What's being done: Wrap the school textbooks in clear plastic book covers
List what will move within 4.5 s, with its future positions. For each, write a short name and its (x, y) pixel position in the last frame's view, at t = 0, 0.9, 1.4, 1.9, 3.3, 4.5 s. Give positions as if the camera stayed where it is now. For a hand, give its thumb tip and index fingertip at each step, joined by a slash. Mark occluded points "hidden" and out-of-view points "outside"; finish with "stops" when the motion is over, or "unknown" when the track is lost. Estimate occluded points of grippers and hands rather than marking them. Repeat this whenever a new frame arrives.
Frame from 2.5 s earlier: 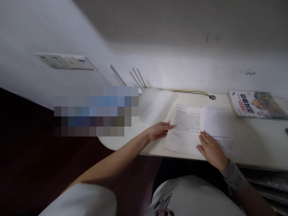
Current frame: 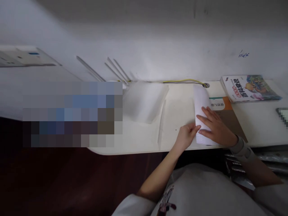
green illustrated textbook: (218, 120) (211, 121) (210, 122) stops
clear plastic book cover: (198, 122) (192, 122) (191, 122) (190, 123) (194, 122) (191, 123)
left hand: (200, 126)/(197, 133) (183, 129)/(178, 120) (185, 129)/(179, 119) (186, 129)/(179, 119) (181, 101)/(179, 101) (203, 147)/(207, 136)
right hand: (200, 131)/(197, 118) (186, 127)/(182, 120) (190, 103)/(192, 97) (190, 104)/(191, 100) (188, 110)/(183, 108) (195, 103)/(193, 95)

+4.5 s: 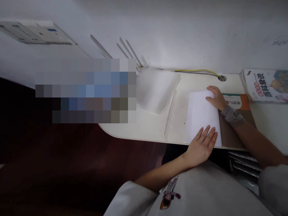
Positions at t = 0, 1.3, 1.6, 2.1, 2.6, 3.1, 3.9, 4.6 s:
green illustrated textbook: (219, 119) (216, 119) (216, 120) (218, 120) (243, 120) (234, 121) stops
clear plastic book cover: (200, 118) (205, 118) (205, 119) (212, 119) (244, 121) (238, 122) stops
left hand: (211, 145)/(217, 134) (202, 141)/(205, 131) (202, 143)/(202, 130) (171, 115)/(172, 119) (257, 129)/(258, 110) (235, 108)/(231, 91) (214, 92)/(213, 90) (220, 89)/(219, 89)
right hand: (207, 97)/(206, 88) (200, 102)/(199, 92) (198, 101)/(199, 91) (205, 133)/(206, 114) (287, 119)/(264, 103) (282, 118)/(267, 121) (253, 98)/(247, 97) (249, 91)/(248, 86)

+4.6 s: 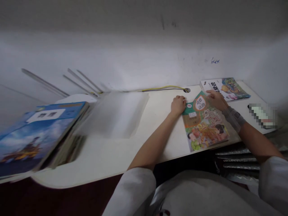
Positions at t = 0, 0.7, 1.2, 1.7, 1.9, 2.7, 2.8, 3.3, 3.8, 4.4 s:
green illustrated textbook: (205, 124) (205, 124) (206, 125) (205, 126) (205, 127) (198, 141) (197, 138) (179, 122) stops
clear plastic book cover: (209, 124) (208, 123) (209, 124) (208, 125) (209, 126) (198, 138) (197, 136) (179, 120) (180, 120) (179, 123)
left hand: (186, 100)/(186, 100) (188, 98)/(187, 101) (184, 101)/(182, 103) (184, 102)/(182, 104) (184, 103)/(182, 104) (182, 113)/(182, 114) (179, 112)/(179, 112) (154, 108)/(154, 106) (178, 120)/(171, 112) (171, 115)/(168, 108)
right hand: (206, 97)/(206, 93) (204, 98)/(210, 102) unknown

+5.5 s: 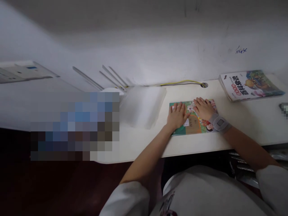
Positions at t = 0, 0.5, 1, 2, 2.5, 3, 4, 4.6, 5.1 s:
green illustrated textbook: (194, 118) (194, 118) (194, 117) (194, 117) (193, 119) (194, 117) (202, 112) (260, 79) (264, 79)
clear plastic book cover: (194, 118) (194, 118) (194, 117) (194, 117) (193, 119) (194, 117) (202, 112) (260, 79) (264, 79)
left hand: (189, 114)/(184, 105) (174, 107)/(171, 104) (177, 102)/(175, 95) (175, 101)/(170, 107) (186, 104)/(187, 100) (176, 103)/(175, 103) (173, 120)/(171, 116) (230, 89)/(227, 85) (232, 89)/(228, 90)
right hand: (194, 107)/(194, 100) (205, 102)/(205, 100) (202, 101)/(201, 98) (209, 94)/(215, 101) (192, 105)/(191, 101) (205, 105)/(206, 98) (209, 103)/(209, 96) (247, 115)/(245, 111) (242, 116)/(238, 113)

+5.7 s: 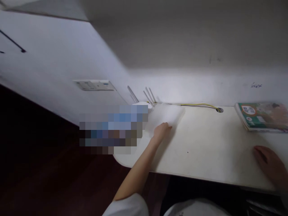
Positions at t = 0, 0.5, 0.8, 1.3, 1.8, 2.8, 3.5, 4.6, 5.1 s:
clear plastic book cover: (166, 119) (166, 120) (187, 127) (187, 139) (196, 140) (187, 140) (210, 140) stops
blue textbook: (115, 125) (115, 125) (115, 125) (115, 125) (113, 127) hidden (180, 140) (189, 134) (198, 134)
left hand: (171, 126)/(169, 127) (172, 123)/(173, 127) (174, 126)/(177, 130) (166, 135)/(164, 136) (141, 136)/(139, 130) unknown
right hand: (255, 153)/(254, 149) (233, 152)/(231, 147) (201, 153)/(207, 135) (209, 150)/(203, 146) (199, 167)/(193, 161) (188, 156)/(183, 152) (221, 147)/(216, 139) (207, 163)/(208, 144) (214, 160)/(207, 138)

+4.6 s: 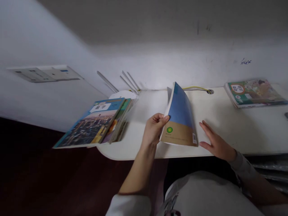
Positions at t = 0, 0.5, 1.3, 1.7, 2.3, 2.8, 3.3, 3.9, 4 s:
clear plastic book cover: (205, 123) (205, 123) (205, 123) (205, 123) (205, 123) (206, 117) (206, 118) (205, 120) (205, 120)
blue textbook: (180, 117) (190, 116) (197, 120) (195, 123) (198, 122) (200, 119) (204, 122) stops
left hand: (171, 118)/(165, 120) (184, 116)/(182, 122) (163, 127)/(161, 129) (195, 141)/(193, 122) (206, 139)/(212, 134) (213, 137)/(218, 132) (218, 143)/(224, 138) (222, 146)/(226, 143) (221, 147)/(225, 144)
right hand: (201, 143)/(201, 125) (207, 139)/(200, 120) (223, 131)/(227, 115) (224, 134)/(219, 125) (226, 131)/(223, 123) (231, 130)/(227, 119) (231, 129)/(228, 119) (225, 131)/(223, 124) (225, 129)/(222, 123)

